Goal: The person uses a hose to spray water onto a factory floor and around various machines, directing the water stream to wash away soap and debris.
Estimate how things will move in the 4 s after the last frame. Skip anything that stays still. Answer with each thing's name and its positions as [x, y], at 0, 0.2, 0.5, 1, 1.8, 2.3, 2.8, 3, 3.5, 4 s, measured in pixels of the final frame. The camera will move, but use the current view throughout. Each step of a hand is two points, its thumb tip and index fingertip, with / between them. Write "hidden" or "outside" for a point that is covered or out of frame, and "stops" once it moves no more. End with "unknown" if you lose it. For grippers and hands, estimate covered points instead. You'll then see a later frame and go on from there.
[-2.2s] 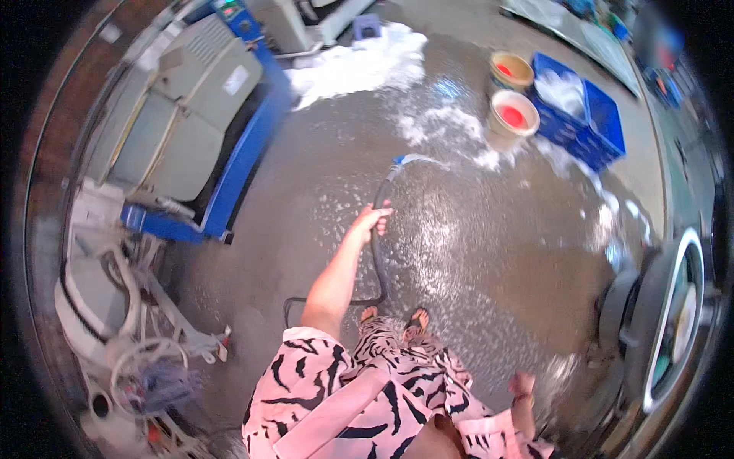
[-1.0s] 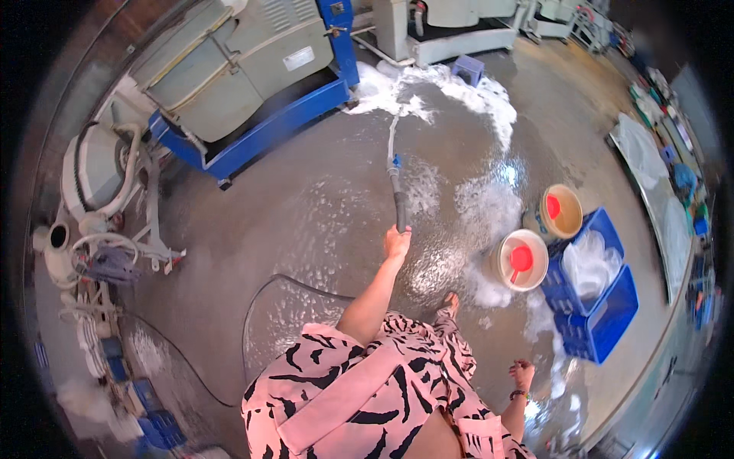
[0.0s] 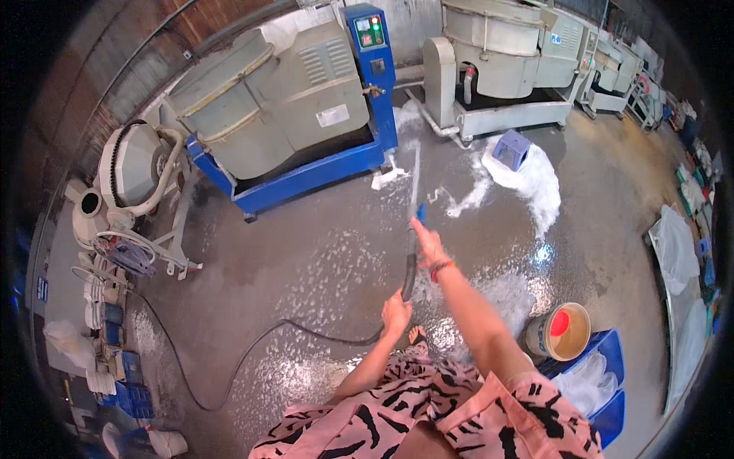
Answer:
black water hose with blue valve nozzle: [412, 264] [418, 258] [413, 255] [420, 207] [452, 236] [467, 249] [520, 225] [537, 224] [538, 211] [506, 207]
left hand: [407, 302]/[402, 290] [416, 294]/[413, 283] [420, 280]/[417, 278] [425, 236]/[422, 234] [445, 251]/[452, 252] [455, 270]/[458, 270] [509, 250]/[512, 250] [529, 250]/[532, 248] [531, 234]/[533, 233] [515, 233]/[515, 228]
right hand: [413, 222]/[422, 234] [411, 210]/[414, 222] [405, 219]/[407, 228] [415, 163]/[410, 171] [463, 213]/[463, 216] [488, 221]/[486, 223] [532, 195]/[532, 196] [548, 194]/[549, 194] [548, 183]/[547, 183] [501, 176]/[500, 177]

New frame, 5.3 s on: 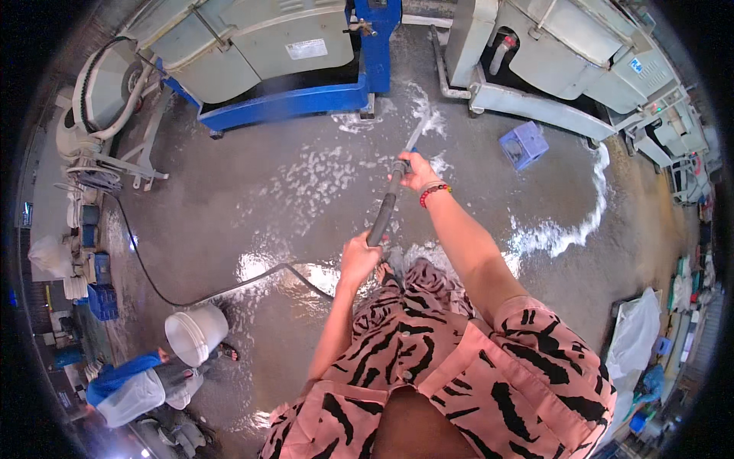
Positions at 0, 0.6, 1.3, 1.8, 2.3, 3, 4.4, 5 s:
black water hose with blue valve nozzle: [387, 207] [384, 132] [340, 165] [255, 237] [191, 255] [124, 211] [111, 146] [104, 199]
left hand: [376, 249]/[380, 236] [372, 163]/[374, 153] [341, 171]/[329, 170] [241, 237]/[237, 246] [180, 257]/[184, 264] [120, 216]/[112, 217] [103, 173]/[102, 169] [97, 213]/[96, 212]
right hand: [400, 156]/[400, 158] [399, 92]/[399, 94] [340, 140]/[342, 144] [244, 213]/[249, 218] [179, 239]/[183, 239] [125, 196]/[130, 196] [119, 120]/[120, 121] [112, 181]/[113, 181]

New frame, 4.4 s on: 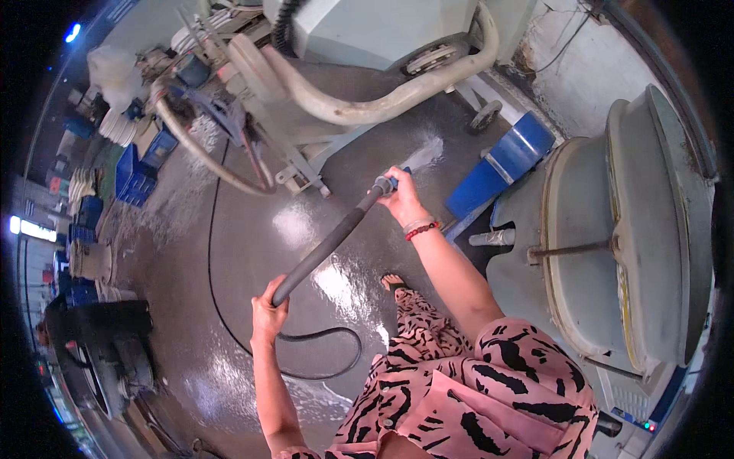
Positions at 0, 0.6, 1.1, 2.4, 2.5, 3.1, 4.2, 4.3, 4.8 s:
black water hose with blue valve nozzle: [337, 235] [240, 289] [160, 304] [120, 131] [122, 126] [160, 41] outside outside outside
left hand: [284, 296]/[284, 277] [225, 344]/[217, 326] [156, 346]/[147, 335] [98, 165]/[98, 153] [99, 160]/[100, 149] [131, 67]/[133, 57] outside outside outside
right hand: [389, 170]/[390, 175] [262, 224]/[265, 228] [168, 244]/[169, 245] [153, 93]/[156, 95] [155, 90]/[157, 91] [197, 18]/[200, 19] outside outside outside

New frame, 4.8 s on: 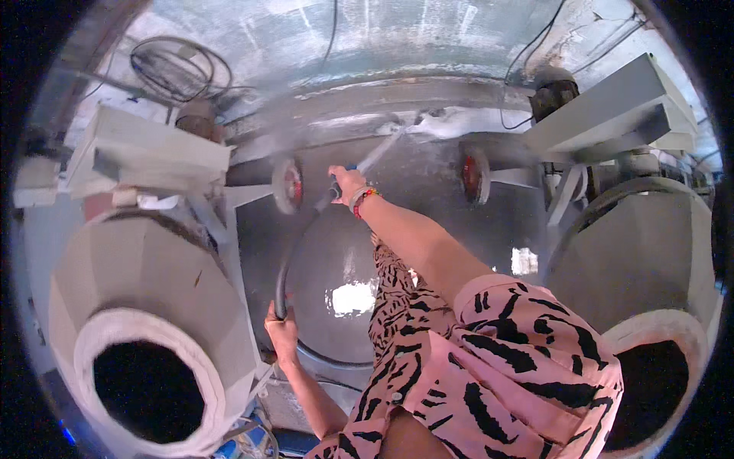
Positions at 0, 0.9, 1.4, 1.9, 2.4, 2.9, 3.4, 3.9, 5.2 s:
black water hose with blue valve nozzle: [290, 243] [327, 138] [375, 116] [382, 122] [361, 115] [372, 93] [332, 137] [349, 104] [420, 51]
left hand: [289, 308]/[288, 297] [303, 174]/[306, 165] [348, 137]/[349, 132] [353, 159]/[356, 155] [335, 149]/[335, 144] [340, 125]/[339, 123] [299, 182]/[297, 184] [309, 153]/[310, 152] [382, 64]/[381, 65]
right hand: [335, 187]/[340, 175] [386, 100]/[406, 109] [426, 97]/[440, 111] [418, 94]/[421, 98] [401, 92]/[415, 98] [424, 68]/[430, 79] [366, 101]/[370, 105] [402, 60]/[422, 75] [469, 44]/[472, 51]

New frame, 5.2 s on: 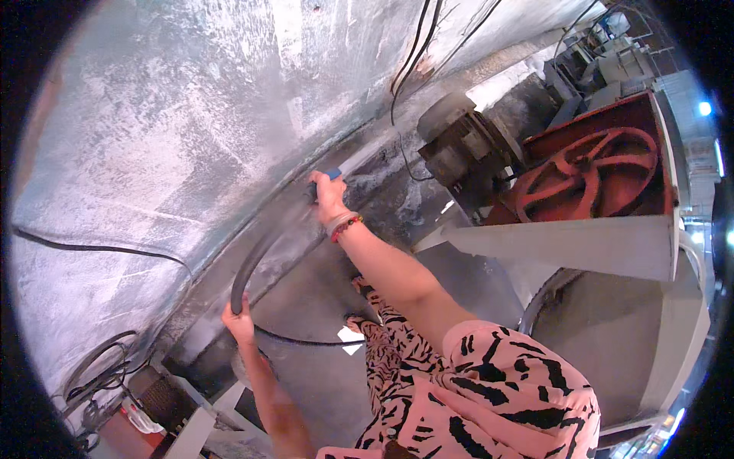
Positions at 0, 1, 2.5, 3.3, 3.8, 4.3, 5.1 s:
black water hose with blue valve nozzle: [262, 246] [287, 198] [350, 144] [422, 164] [261, 274] [312, 172] [412, 226]
left hand: [242, 299]/[241, 298] [267, 243]/[266, 242] [288, 210]/[283, 201] [368, 217]/[360, 187] [299, 202]/[304, 190] [312, 218]/[316, 205] [372, 294]/[363, 275]
right hand: [309, 176]/[318, 174] [338, 135]/[350, 135] [431, 85]/[432, 86] [492, 83]/[476, 86] unknown

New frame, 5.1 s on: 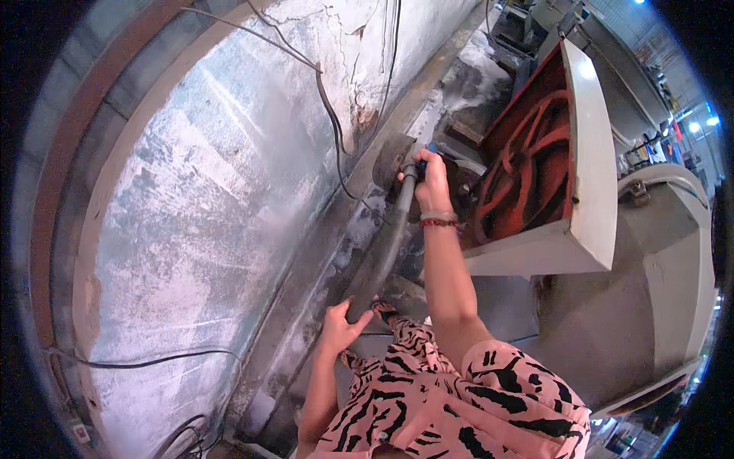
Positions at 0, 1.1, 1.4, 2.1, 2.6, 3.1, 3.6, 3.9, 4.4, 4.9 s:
black water hose with blue valve nozzle: [384, 250] [408, 232] [422, 203] [416, 202] [416, 203] [424, 210] [428, 208] [427, 209] [420, 201] [417, 219]
left hand: [372, 311]/[363, 300] [376, 296]/[373, 283] [396, 267]/[398, 259] [388, 262]/[390, 255] [383, 265]/[388, 256] [394, 268]/[392, 254] [394, 268]/[389, 253] [398, 272]/[392, 254] [394, 264]/[388, 248] [386, 276]/[381, 260]
right hand: [419, 151]/[418, 153] [447, 134]/[450, 129] [453, 101]/[451, 103] [452, 111]/[454, 103] [452, 111]/[454, 105] [459, 113]/[460, 111] [457, 111]/[456, 109] [450, 118]/[447, 117] [449, 109]/[447, 111] [444, 124]/[446, 115]

